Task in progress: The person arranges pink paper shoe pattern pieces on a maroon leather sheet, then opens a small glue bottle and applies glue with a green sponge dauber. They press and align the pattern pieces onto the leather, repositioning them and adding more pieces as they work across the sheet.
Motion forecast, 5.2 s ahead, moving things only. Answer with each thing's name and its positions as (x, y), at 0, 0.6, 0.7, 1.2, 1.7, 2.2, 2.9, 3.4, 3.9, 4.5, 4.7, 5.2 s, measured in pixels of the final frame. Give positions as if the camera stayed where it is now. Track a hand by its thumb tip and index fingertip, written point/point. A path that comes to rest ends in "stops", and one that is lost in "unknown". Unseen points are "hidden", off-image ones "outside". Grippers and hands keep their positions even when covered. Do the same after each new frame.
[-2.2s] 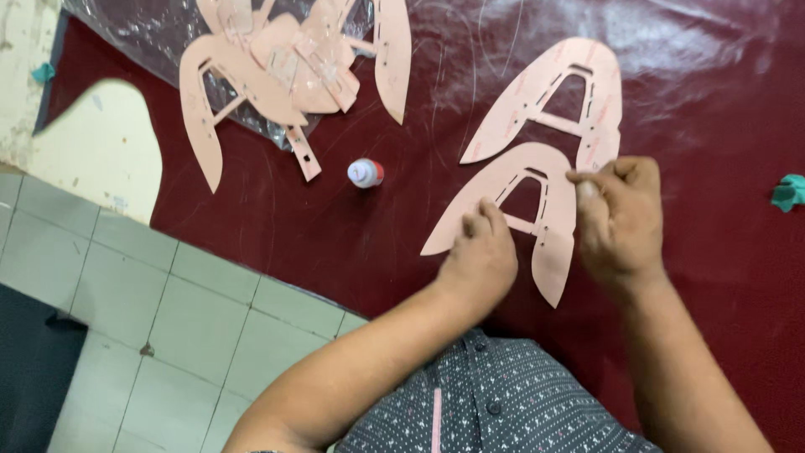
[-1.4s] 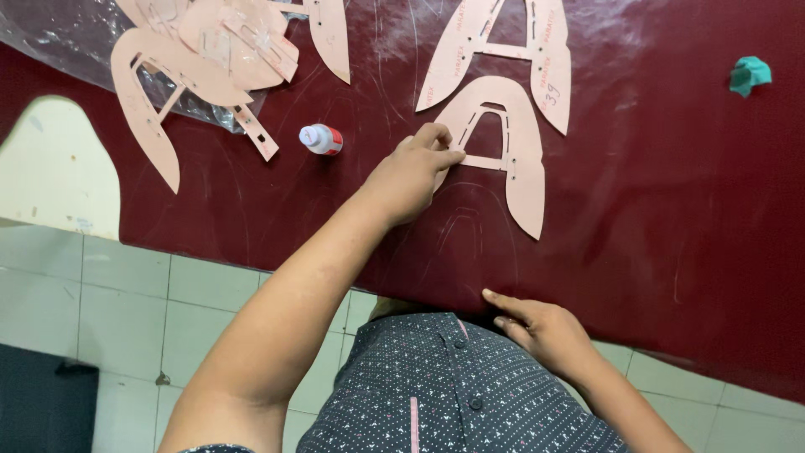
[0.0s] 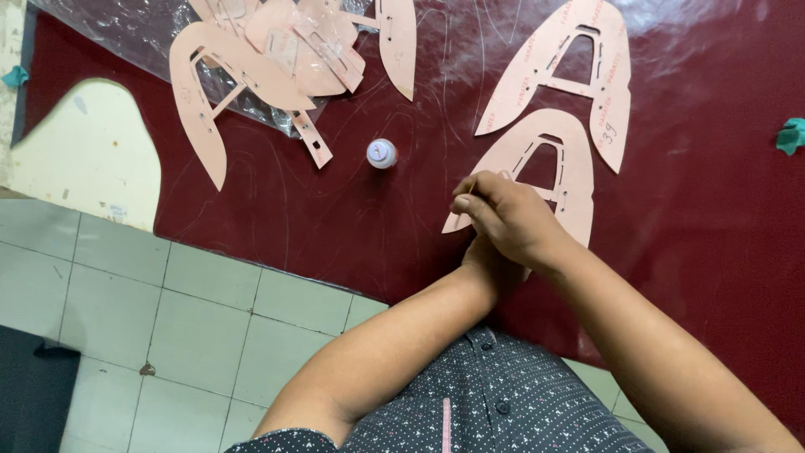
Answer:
thin gold marking pen: (468, 187) hidden hidden hidden hidden (570, 102) (605, 244) (599, 287) (571, 253) (565, 210) (568, 210) (571, 195)
left hand: (521, 262)/(525, 234) (535, 252)/(542, 214) (536, 252)/(541, 215) (538, 249)/(536, 209) (549, 255)/(512, 187) (556, 254)/(559, 194) (539, 239)/(551, 192) (523, 231)/(548, 192) (508, 223)/(526, 185) (505, 227)/(531, 192) stops
right hand: (462, 203)/(460, 199) (452, 219)/(448, 215) (450, 224)/(447, 222) (446, 234)/(447, 230) (500, 133)/(501, 133) (552, 106)/(551, 105) (589, 241)/(589, 233) (585, 284)/(582, 276) (560, 255)/(560, 247) (551, 211)/(556, 204) (554, 207)/(558, 201) (557, 195)/(560, 191)

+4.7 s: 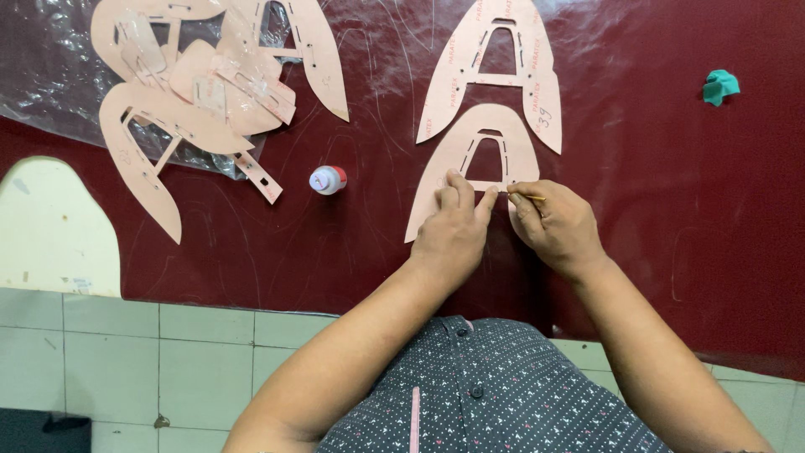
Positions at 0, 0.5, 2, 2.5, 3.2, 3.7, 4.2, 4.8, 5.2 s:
thin gold marking pen: (526, 196) (526, 181) (486, 195) (479, 207) (481, 182) (482, 165) (501, 143) (505, 132) (531, 140)
left hand: (472, 222)/(490, 184) (472, 222)/(489, 185) (432, 200)/(451, 170) (442, 188)/(456, 168) (440, 192)/(456, 169) (442, 197)/(456, 158) (449, 200)/(456, 167) (448, 201)/(466, 157) (454, 202)/(497, 180)
right hand: (512, 196)/(515, 189) (513, 183)/(515, 179) (483, 199)/(476, 189) (468, 211)/(465, 201) (438, 255)/(431, 244) (477, 172)/(476, 162) (488, 150)/(489, 142) (499, 131)/(498, 123) (516, 138)/(519, 134)

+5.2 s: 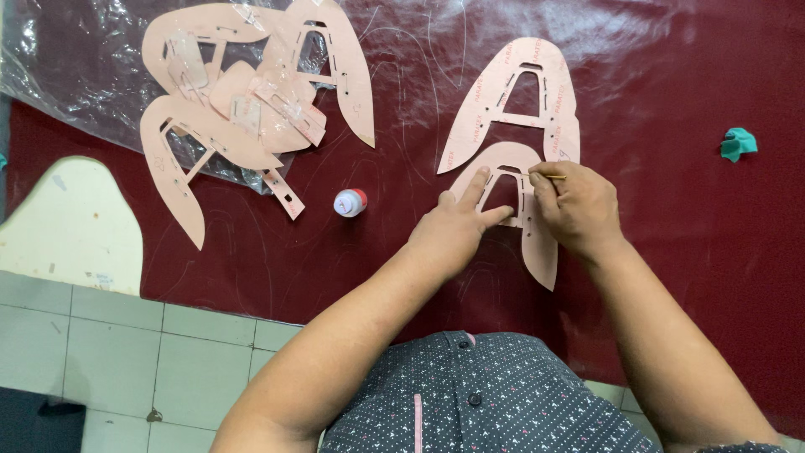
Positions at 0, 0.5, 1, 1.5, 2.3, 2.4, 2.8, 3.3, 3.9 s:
thin gold marking pen: (547, 176) (547, 188) (549, 201) (542, 216) (553, 234) (553, 235) (542, 239) (481, 209) hidden
left hand: (467, 228)/(510, 211) (471, 230)/(511, 219) (468, 229)/(511, 220) (471, 227)/(510, 219) (454, 217)/(481, 185) (454, 216)/(481, 183) (454, 222)/(482, 182) (461, 213)/(478, 180) (464, 220)/(481, 179)
right hand: (534, 173)/(536, 170) (532, 188)/(532, 180) (535, 200)/(536, 193) (535, 217)/(535, 212) (542, 232)/(540, 228) (542, 235)/(541, 230) (533, 242)/(539, 235) (482, 215)/(479, 203) (475, 234)/(474, 222)

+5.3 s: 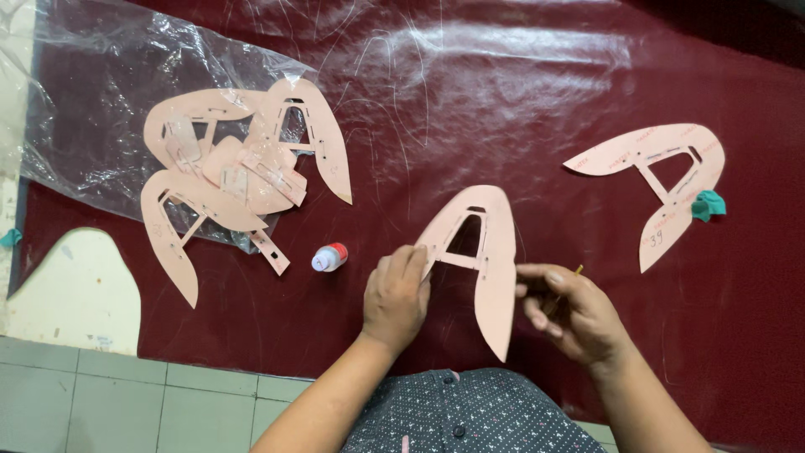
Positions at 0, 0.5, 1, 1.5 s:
pink shoe pattern marked 40: (459, 260) (495, 179) (490, 169) (487, 173)
thin gold marking pen: (565, 287) (561, 247) (558, 212) hidden
left hand: (429, 278)/(424, 244) (454, 219)/(455, 202) (411, 200)/(425, 184) (410, 205)/(427, 178)
right hand: (546, 271)/(518, 266) (543, 220)/(549, 195) (544, 214)/(549, 183) (546, 219)/(548, 190)

